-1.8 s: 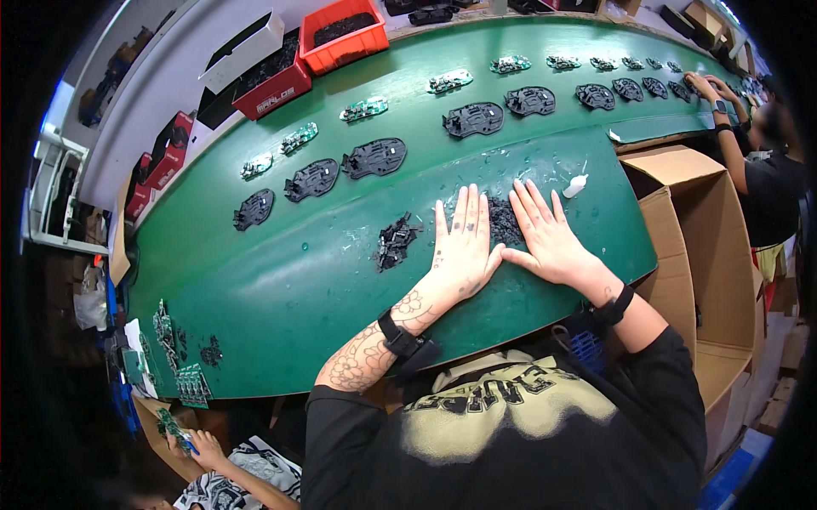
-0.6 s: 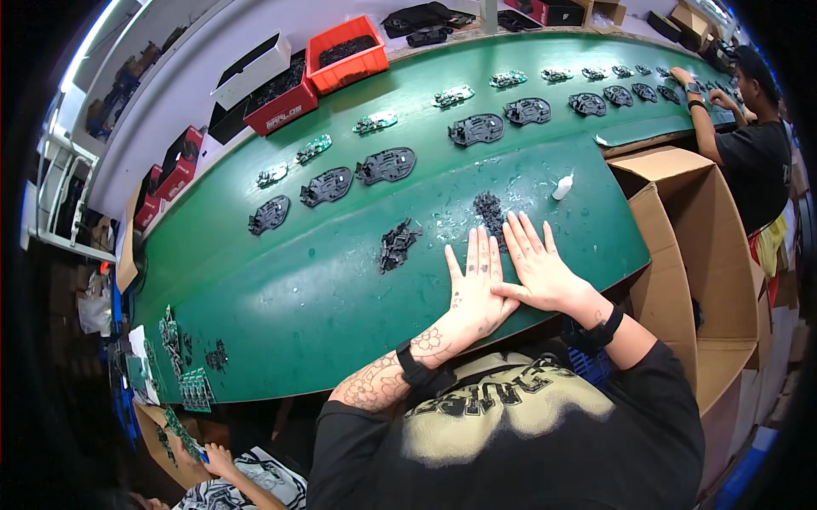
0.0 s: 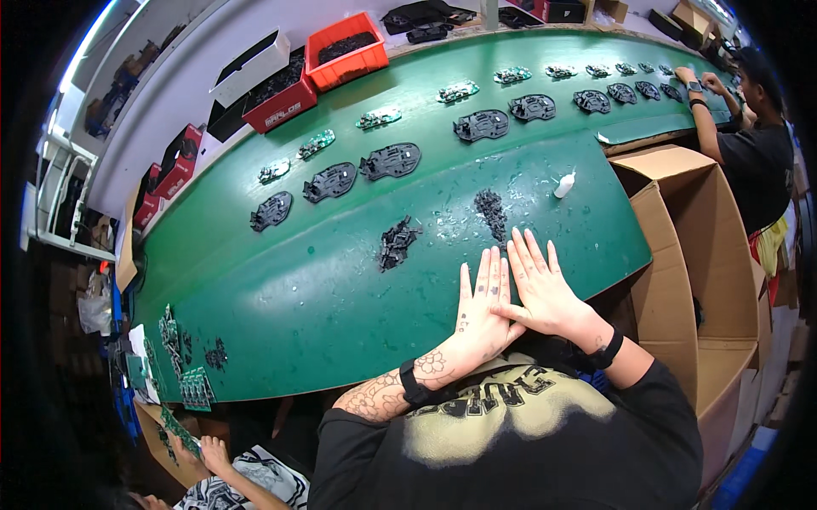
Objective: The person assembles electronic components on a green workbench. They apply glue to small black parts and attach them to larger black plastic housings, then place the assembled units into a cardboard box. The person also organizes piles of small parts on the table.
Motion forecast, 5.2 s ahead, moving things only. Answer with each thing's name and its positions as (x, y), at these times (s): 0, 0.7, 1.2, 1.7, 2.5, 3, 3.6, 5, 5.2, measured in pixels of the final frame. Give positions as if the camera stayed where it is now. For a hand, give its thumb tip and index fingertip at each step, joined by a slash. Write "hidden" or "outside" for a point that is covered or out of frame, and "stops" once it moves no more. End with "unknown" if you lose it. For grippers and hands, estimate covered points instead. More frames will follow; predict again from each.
left hand: (527, 318)/(502, 260) (525, 322)/(502, 265) (514, 337)/(499, 270) (511, 338)/(497, 272) (506, 338)/(490, 282) (491, 312)/(477, 268) (488, 311)/(474, 267) (432, 349)/(431, 316) (421, 355)/(423, 326)

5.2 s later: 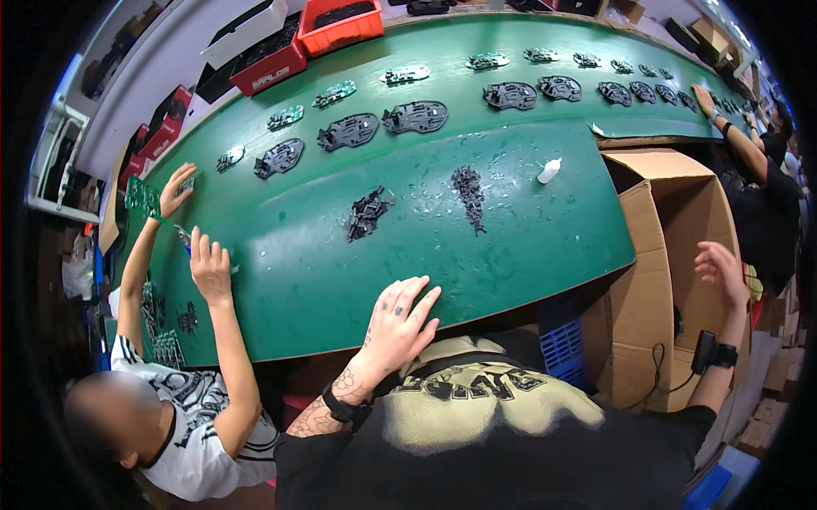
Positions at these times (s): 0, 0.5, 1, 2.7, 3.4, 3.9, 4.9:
black mouse base plate: hidden hidden hidden (461, 309) (280, 335) (305, 312) (289, 322)
black mouse base plate: hidden hidden hidden (543, 224) (419, 250) (401, 313) (332, 290)
black mouse base plate: hidden hidden hidden (523, 279) (407, 304) (407, 361) (429, 341)
left hand: (431, 322)/(437, 292) (415, 319)/(424, 301) (411, 315)/(419, 301) (412, 333)/(389, 256) (271, 334)/(229, 318) (310, 316)/(295, 293) (327, 317)/(319, 298)
right hand: (711, 249)/(701, 247) (646, 292)/(646, 297) (644, 290)/(645, 291) (562, 274)/(561, 238) (419, 300)/(416, 267) (422, 352)/(404, 316) (443, 331)/(428, 301)

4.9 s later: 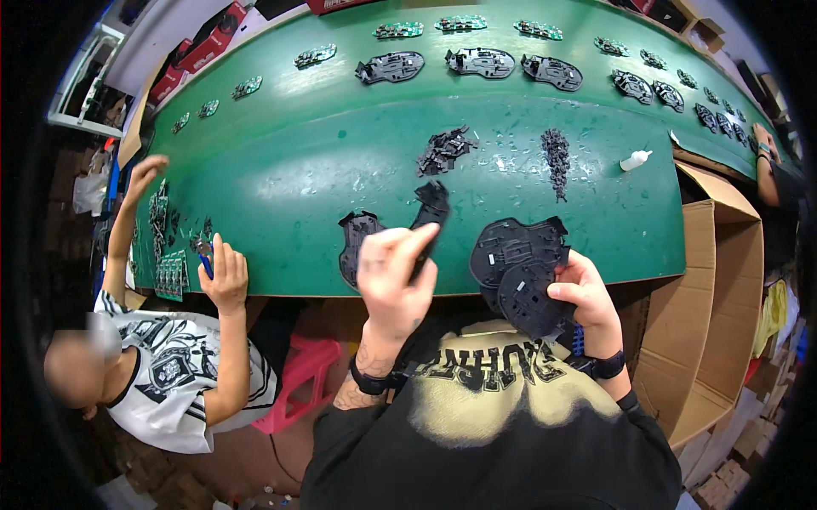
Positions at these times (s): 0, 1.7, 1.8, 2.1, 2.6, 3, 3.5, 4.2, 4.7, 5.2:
black mouse base plate: (428, 223) (403, 252) stops
black mouse base plate: (513, 249) (457, 241) stops
black mouse base plate: hidden (554, 254) (517, 234) stops
black mouse base plate: (532, 300) (604, 239) (600, 244) (601, 245) (601, 245) (601, 245) (601, 245) (585, 245) (573, 240) (571, 236)
left hand: (422, 253)/(429, 226) (535, 280)/(551, 261) (530, 235)/(554, 222) (528, 135)/(561, 130) (528, 141)/(555, 141) (529, 140)/(543, 136) (533, 129)/(542, 126) (507, 306)/(534, 291) (521, 293)/(546, 274) (541, 303)/(563, 281)
right hand: (547, 292)/(533, 257) (616, 234)/(614, 216) (612, 231)/(610, 216) (644, 217)/(638, 207) (637, 216)/(629, 210) (636, 215)/(627, 210) (636, 213)/(627, 207) (613, 242)/(607, 224) (578, 203)/(579, 194) (554, 200)/(560, 198)

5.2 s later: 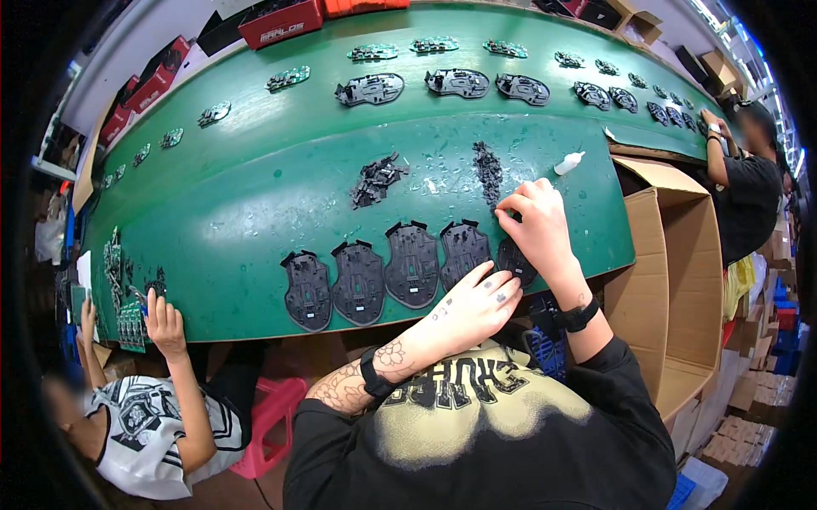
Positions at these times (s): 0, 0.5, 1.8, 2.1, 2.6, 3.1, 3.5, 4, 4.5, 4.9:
right hand: (500, 213)/(505, 211) (501, 214)/(509, 210) (553, 266)/(552, 258) (553, 268)/(554, 265) (551, 270)/(546, 262) (540, 278)/(539, 271) (533, 275)/(535, 268) (537, 272)/(537, 266) (533, 263)/(538, 257) (495, 212)/(497, 207)

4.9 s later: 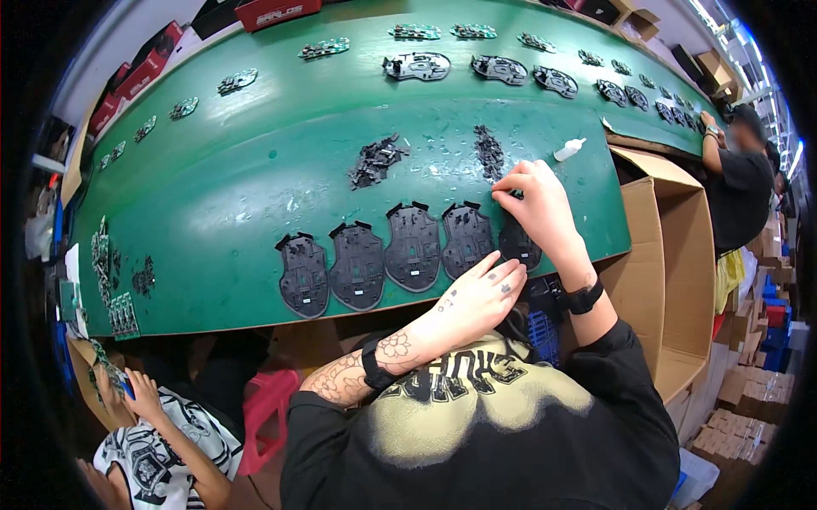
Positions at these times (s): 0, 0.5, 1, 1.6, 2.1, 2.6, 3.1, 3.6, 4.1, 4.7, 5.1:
left hand: (499, 306)/(523, 275) (500, 305)/(523, 275) (468, 312)/(486, 281) (467, 311)/(486, 280) (468, 311)/(485, 278) (472, 316)/(489, 283) (454, 316)/(472, 293) (416, 302)/(430, 280) (423, 300)/(437, 280) stops
right hand: (499, 196)/(502, 191) (499, 194)/(501, 191) (495, 263)/(497, 257) (493, 264)/(498, 259) (493, 245)/(499, 239) (494, 184)/(495, 178) (474, 184)/(473, 178) (476, 184)/(471, 174) (452, 269)/(446, 260) (447, 264)/(445, 257) (447, 262)/(450, 258)

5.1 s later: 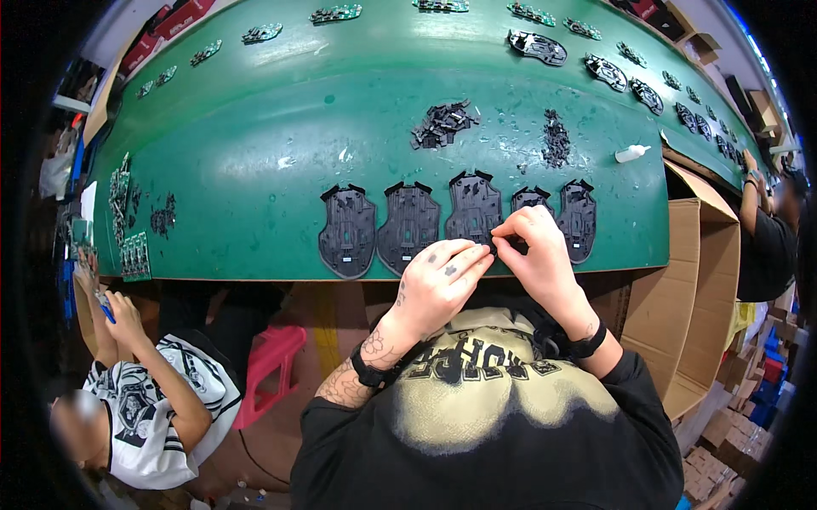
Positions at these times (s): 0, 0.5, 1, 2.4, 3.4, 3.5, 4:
left hand: (468, 275)/(488, 256) (470, 275)/(488, 257) (413, 278)/(425, 267) (424, 281)/(434, 269) (433, 289)/(448, 277) (431, 289)/(447, 278) (368, 271)/(367, 263)
right hand: (499, 241)/(504, 237) (527, 167)/(525, 159) (501, 209)/(501, 201) (438, 242)/(438, 237) (536, 191)/(537, 186) (539, 191)/(540, 186) (383, 251)/(380, 240)

